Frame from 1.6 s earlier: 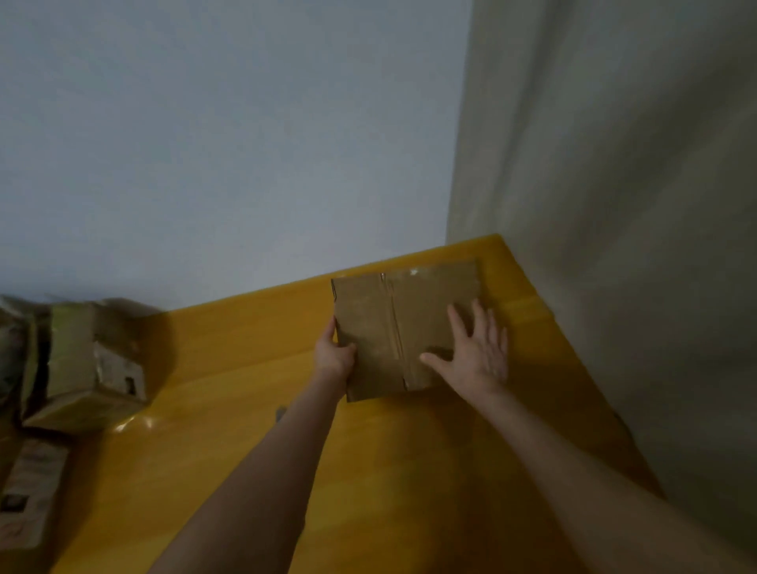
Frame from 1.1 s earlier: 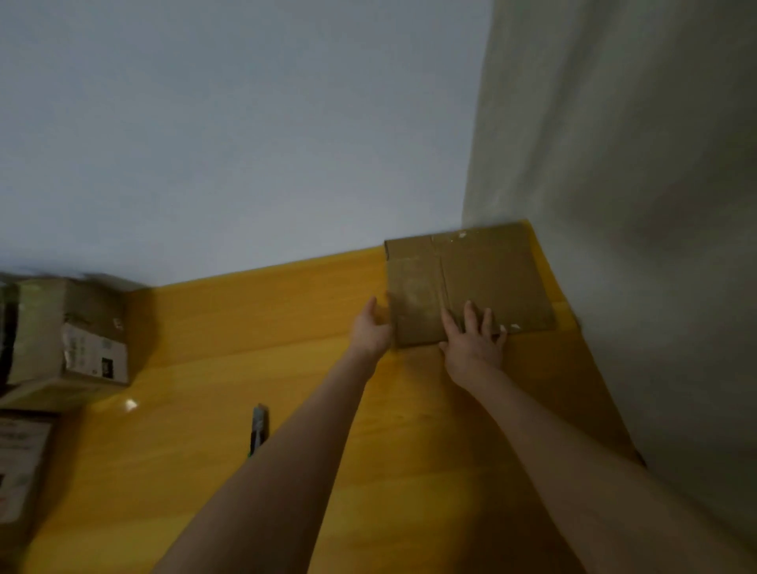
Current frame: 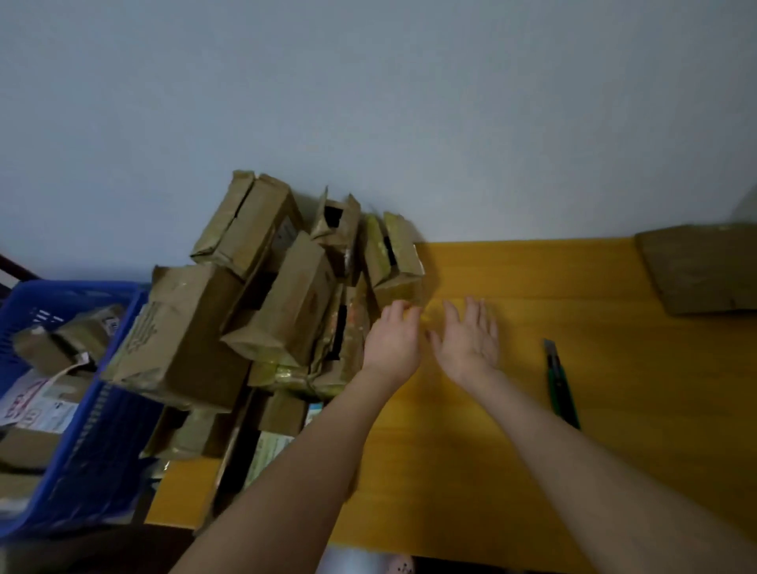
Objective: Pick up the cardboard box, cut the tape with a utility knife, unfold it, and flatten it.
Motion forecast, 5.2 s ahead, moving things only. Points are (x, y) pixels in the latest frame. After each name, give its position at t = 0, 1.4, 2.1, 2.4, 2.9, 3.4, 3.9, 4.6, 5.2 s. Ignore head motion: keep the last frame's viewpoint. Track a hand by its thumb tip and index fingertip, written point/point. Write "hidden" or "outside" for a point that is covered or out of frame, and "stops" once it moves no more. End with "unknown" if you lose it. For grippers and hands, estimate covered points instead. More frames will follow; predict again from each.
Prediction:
small taped cardboard box with white label: (284, 302) (303, 250) (423, 346) (454, 370) (448, 391) (452, 388) (438, 394) stops
green utility knife: (561, 391) (561, 391) (561, 391) (561, 391) (561, 391) (545, 391) (491, 384) (469, 399) (464, 406)
left hand: (414, 332)/(416, 307) (227, 205)/(237, 223) (430, 357)/(414, 331) (441, 366)/(445, 371) (454, 388)/(418, 329) (457, 378)/(437, 327) (446, 380)/(414, 351) (431, 385)/(408, 362) (430, 390)/(410, 360)
right hand: (431, 324)/(448, 296) (331, 270)/(347, 280) (456, 344)/(452, 335) (448, 358)/(464, 372) (491, 395)/(509, 384) (545, 414)/(558, 400) (489, 382)/(482, 390) (462, 392)/(475, 378) (455, 400)/(475, 363)

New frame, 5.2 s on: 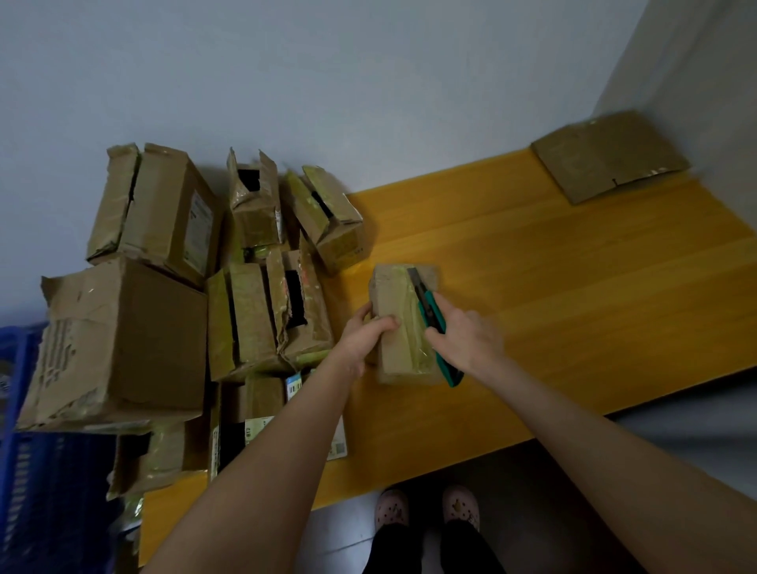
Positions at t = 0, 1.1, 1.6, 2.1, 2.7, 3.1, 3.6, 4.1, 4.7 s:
small taped cardboard box with white label: (405, 323) (412, 312) (419, 305) (389, 264) (404, 312) (411, 306) (403, 300) (399, 318) (409, 306)
green utility knife: (435, 328) (451, 333) (459, 356) (471, 345) (467, 315) (470, 294) (470, 303) (470, 314) (495, 343)
left hand: (403, 322)/(374, 304) (414, 320)/(375, 285) (419, 313)/(380, 280) (400, 270)/(357, 260) (389, 297)/(341, 262) (396, 317)/(353, 289) (416, 333)/(427, 265) (402, 354)/(425, 279) (423, 345)/(406, 262)
right hand: (428, 322)/(436, 285) (441, 320)/(446, 281) (448, 342)/(449, 310) (463, 334)/(467, 334) (463, 308)/(465, 315) (467, 293)/(470, 296) (467, 302)/(469, 307) (466, 310)/(467, 315) (482, 323)/(490, 292)

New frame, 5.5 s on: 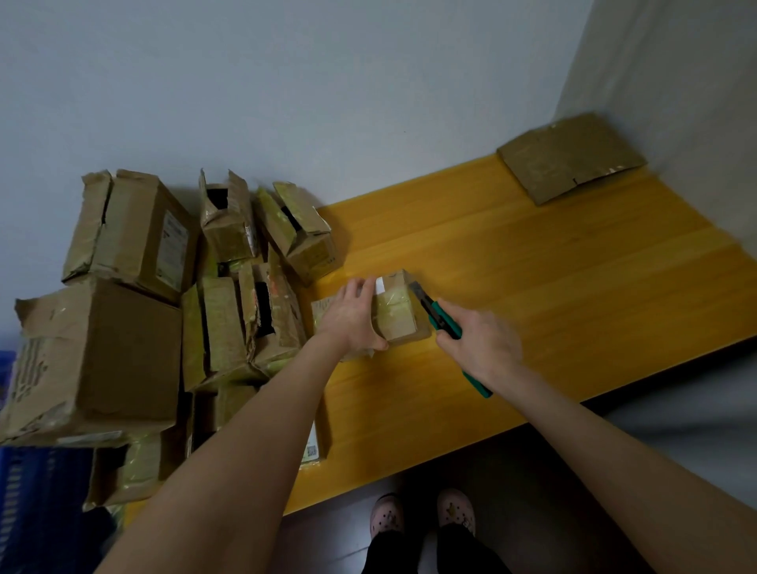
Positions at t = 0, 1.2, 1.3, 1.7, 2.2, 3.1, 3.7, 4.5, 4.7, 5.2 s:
small taped cardboard box with white label: (373, 314) (365, 337) (366, 338) (387, 334) (376, 332) (377, 325) (369, 330) (366, 333) (363, 327) (374, 344)
green utility knife: (451, 338) (443, 385) (445, 385) (446, 324) (425, 337) (453, 335) (460, 355) (464, 381) (471, 381) (438, 326)
left hand: (389, 344)/(373, 272) (387, 367)/(378, 299) (386, 367)/(378, 299) (380, 356)/(415, 318) (384, 323)/(352, 308) (402, 355)/(381, 288) (391, 362)/(373, 290) (393, 361)/(373, 293) (394, 351)/(365, 287) (376, 328)/(332, 310)
right hand: (439, 321)/(440, 289) (434, 367)/(437, 344) (435, 370)/(437, 345) (440, 307)/(440, 316) (421, 323)/(416, 330) (444, 328)/(446, 327) (448, 348)/(449, 320) (452, 377)/(452, 342) (459, 377)/(459, 346) (438, 332)/(447, 316)

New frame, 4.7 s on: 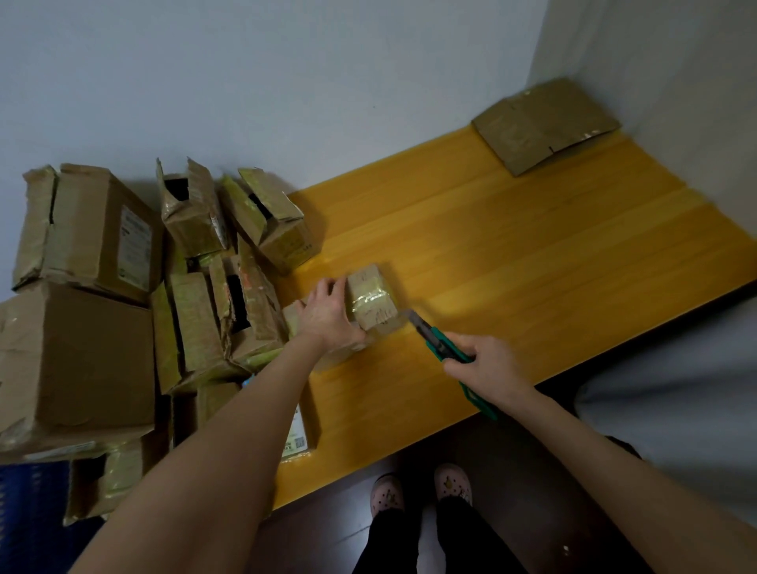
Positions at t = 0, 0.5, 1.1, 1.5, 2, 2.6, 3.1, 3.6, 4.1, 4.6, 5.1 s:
small taped cardboard box with white label: (343, 314) (355, 331) (372, 327) (373, 328) (373, 329) (370, 331) (371, 328) (366, 319) (375, 324) (374, 265) (394, 239)
green utility knife: (453, 361) (409, 303) (421, 327) stops
left hand: (376, 336)/(343, 273) (356, 314)/(311, 299) (360, 317)/(328, 303) (376, 325)/(320, 293) (366, 323)/(332, 309) (346, 320)/(338, 319) (338, 309)/(340, 320) (335, 289)/(337, 298) (359, 276)/(353, 270) (346, 273)/(270, 249) (299, 232)/(319, 235)
right hand: (443, 357)/(441, 326) (420, 314)/(429, 296) (376, 330)/(394, 338) (385, 326)/(402, 334) (381, 330)/(403, 337) (382, 331)/(402, 337) (367, 316)/(398, 298) (401, 298)/(397, 308) (396, 301)/(413, 251) (429, 248)/(427, 269) (463, 221)/(449, 214)

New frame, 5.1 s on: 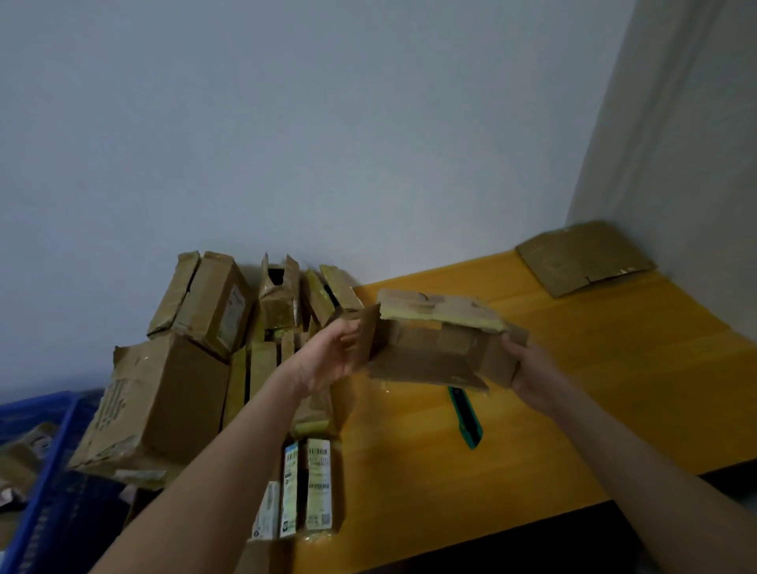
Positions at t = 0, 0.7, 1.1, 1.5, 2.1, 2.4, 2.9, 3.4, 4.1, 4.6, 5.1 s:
small taped cardboard box with white label: (438, 340) (414, 346) (411, 351) (406, 359) (416, 350) (403, 342) (408, 361) (434, 412) (418, 446) (418, 446) (424, 426)
green utility knife: (464, 408) (464, 408) (464, 408) (464, 408) (464, 408) (464, 408) (464, 408) (464, 408) (464, 408) (455, 353) (534, 377)
left hand: (366, 324)/(378, 328) (352, 316)/(364, 313) (367, 342)/(369, 320) (396, 352)/(374, 343) (355, 318)/(360, 326) (331, 313)/(346, 316) (320, 296)/(359, 316) (416, 421)/(390, 379) (451, 454)/(408, 398) (443, 425)/(415, 383) (437, 389)/(419, 365)
right hand: (498, 333)/(486, 325) (458, 357)/(454, 331) (464, 336)/(457, 339) (445, 361)/(449, 328) (449, 362)/(467, 366) (494, 339)/(468, 353) (458, 373)/(483, 371) (468, 390)/(484, 353) (467, 376)/(470, 386) (448, 380)/(462, 384) (515, 362)/(526, 370)

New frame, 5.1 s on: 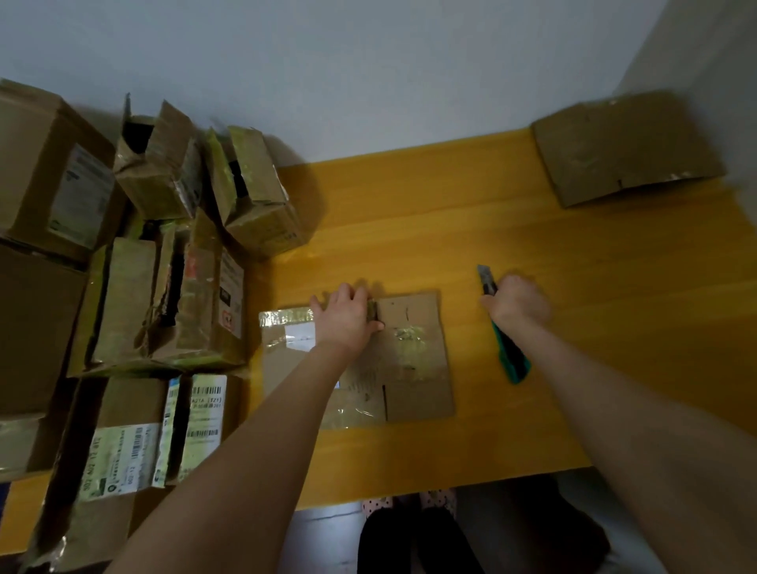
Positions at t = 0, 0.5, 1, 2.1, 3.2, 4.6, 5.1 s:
small taped cardboard box with white label: (356, 361) (365, 362) (377, 374) (366, 349) (599, 228) (592, 153) (592, 153)
left hand: (380, 319)/(363, 285) (347, 344)/(335, 310) (348, 351)/(334, 316) (304, 356)/(259, 333) (600, 176)/(590, 186) (492, 221)/(477, 181) (286, 284)/(277, 239)
right hand: (488, 292)/(500, 304) (352, 343)/(357, 307) (354, 350)/(363, 321) (398, 367)/(461, 326) (679, 191)/(727, 145) (542, 196)/(538, 153) (322, 272)/(318, 221)

